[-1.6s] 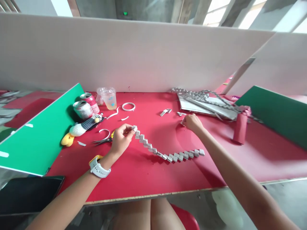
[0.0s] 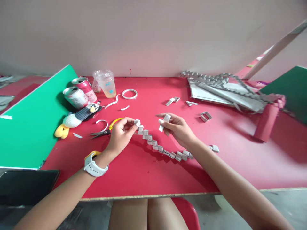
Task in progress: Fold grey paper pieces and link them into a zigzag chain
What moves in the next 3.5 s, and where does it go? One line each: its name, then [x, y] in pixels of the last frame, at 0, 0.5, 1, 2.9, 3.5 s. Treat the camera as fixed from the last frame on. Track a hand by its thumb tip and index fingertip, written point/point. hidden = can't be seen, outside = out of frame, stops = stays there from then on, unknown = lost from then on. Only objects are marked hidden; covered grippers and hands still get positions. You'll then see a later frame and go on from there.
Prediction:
grey paper zigzag chain: [168, 153] [180, 143] stops
folded grey paper piece: [165, 123] [176, 117] [227, 106] [215, 104] [167, 121]
left hand: [141, 123]/[137, 124] [154, 136]/[151, 114] [222, 117]/[225, 110] [259, 175]/[272, 177] [139, 134]/[139, 125]
right hand: [160, 121]/[157, 119] [171, 111]/[168, 114] [218, 100]/[212, 101] [204, 101]/[204, 102] [166, 113]/[166, 116]

